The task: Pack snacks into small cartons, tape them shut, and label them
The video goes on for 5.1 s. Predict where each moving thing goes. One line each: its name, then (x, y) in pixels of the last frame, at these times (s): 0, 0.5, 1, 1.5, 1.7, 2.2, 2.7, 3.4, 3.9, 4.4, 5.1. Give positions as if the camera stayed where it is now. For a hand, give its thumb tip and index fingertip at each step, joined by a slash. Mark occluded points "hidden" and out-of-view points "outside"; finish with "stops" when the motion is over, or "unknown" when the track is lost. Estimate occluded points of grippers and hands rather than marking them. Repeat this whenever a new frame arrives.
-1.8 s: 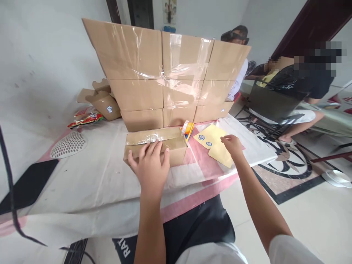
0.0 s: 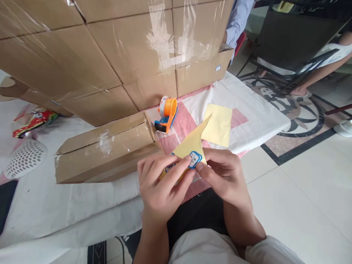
yellow sticker sheet: (191, 145) (185, 143) (187, 129) (186, 141) (189, 136) (193, 132) (187, 125) (195, 141) (190, 154) (197, 172) (222, 130)
blue and white label sticker: (194, 159) (187, 155) (183, 160) (182, 161) (182, 159) (182, 158) (184, 155) (184, 154) (185, 161) (193, 172) (174, 158)
left hand: (187, 164)/(191, 160) (176, 162)/(184, 158) (178, 163)/(181, 163) (174, 163)/(178, 162) (174, 164)/(179, 163) (174, 160)/(178, 165) (175, 158)/(179, 157) (177, 156)/(183, 160) (178, 164)/(182, 171) (187, 176)/(192, 182) (175, 164)/(177, 157)
right hand: (194, 164)/(201, 178) (185, 162)/(187, 170) (187, 166)/(183, 174) (184, 166)/(186, 175) (185, 165)/(184, 173) (187, 163)/(187, 173) (187, 161)/(187, 169) (188, 157)/(190, 168) (193, 170)/(196, 181) (202, 181)/(216, 189) (241, 125)/(239, 130)

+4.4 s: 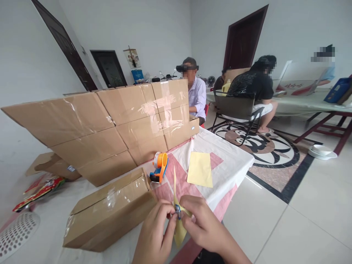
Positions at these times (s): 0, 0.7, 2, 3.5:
yellow sticker sheet: (177, 207) (195, 172) (185, 158) (185, 158)
blue and white label sticker: (178, 211) (163, 202) (153, 184) hidden
left hand: (171, 213)/(176, 219) (162, 205)/(163, 199) (134, 201)/(127, 201) (122, 199)/(122, 200)
right hand: (182, 216)/(191, 219) (206, 167)/(207, 170) (167, 184)/(167, 186) (137, 228)/(145, 176)

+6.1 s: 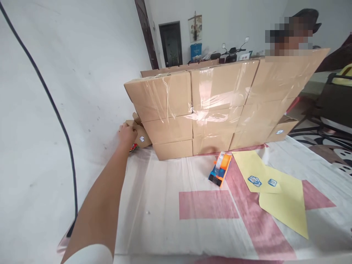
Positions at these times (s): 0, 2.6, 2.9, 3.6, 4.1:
small brown carton: (140, 134) (168, 199) (170, 202) (169, 204) (173, 208)
red and white snack bag: (133, 147) (172, 198) (182, 205) (171, 203) hidden
left hand: (138, 128)/(134, 125) (151, 206)/(155, 187) (167, 214)/(172, 194) (148, 220)/(145, 199) (140, 203)/(144, 182)

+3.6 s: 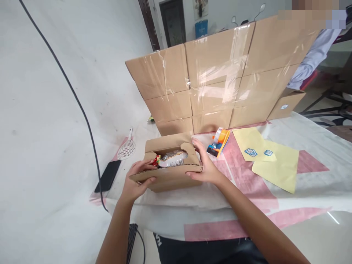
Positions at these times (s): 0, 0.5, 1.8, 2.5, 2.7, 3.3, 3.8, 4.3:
small brown carton: (169, 164) (173, 168) (166, 171) stops
orange and blue tape dispenser: (218, 142) (218, 142) (265, 181) (261, 164) (260, 157) (250, 151) (244, 153) (223, 136)
strip of clear tape: hidden hidden hidden hidden (246, 175) (235, 172) (238, 176) (230, 172)
left hand: (153, 176)/(150, 161) (146, 164)/(149, 149) (270, 219)/(259, 210) (253, 185)/(244, 185) (251, 179)/(243, 177) (238, 171)/(227, 171) (242, 174)/(235, 171) (229, 169)/(219, 169)
right hand: (186, 174)/(190, 142) (186, 176)/(184, 155) (289, 215)/(283, 223) (266, 176)/(263, 184) (264, 166)/(263, 175) (252, 148)/(257, 158) (247, 143)/(250, 153) (234, 167)/(231, 171)

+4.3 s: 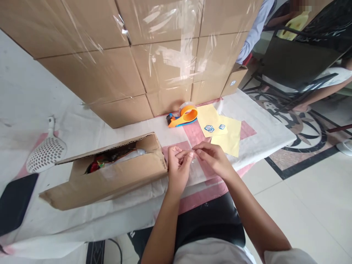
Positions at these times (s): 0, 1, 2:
small brown carton: (110, 172) (122, 172) (122, 174)
strip of clear tape: (193, 154) (145, 165) (109, 171)
left hand: (192, 152)/(182, 154) (104, 175)/(102, 157) (103, 188)/(108, 171)
right hand: (196, 149)/(194, 152) (148, 167)/(168, 177) (107, 163)/(119, 164)

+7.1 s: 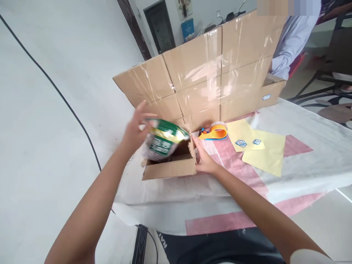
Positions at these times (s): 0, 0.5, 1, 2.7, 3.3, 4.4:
orange and blue tape dispenser: (214, 132) (214, 132) (214, 132) (211, 129) (220, 137) (225, 148)
green snack pouch: (164, 139) (174, 156) (173, 158) hidden hidden hidden
left hand: (152, 123)/(144, 103) (163, 151)/(166, 151) (153, 201)/(145, 158) (183, 167)/(180, 157) (180, 163)/(173, 149) (219, 164)/(220, 164)
right hand: (187, 165)/(192, 136) (186, 167)/(190, 137) (191, 167)/(191, 142) (212, 128)/(210, 131) (224, 136)/(222, 143) (227, 155)/(226, 161)

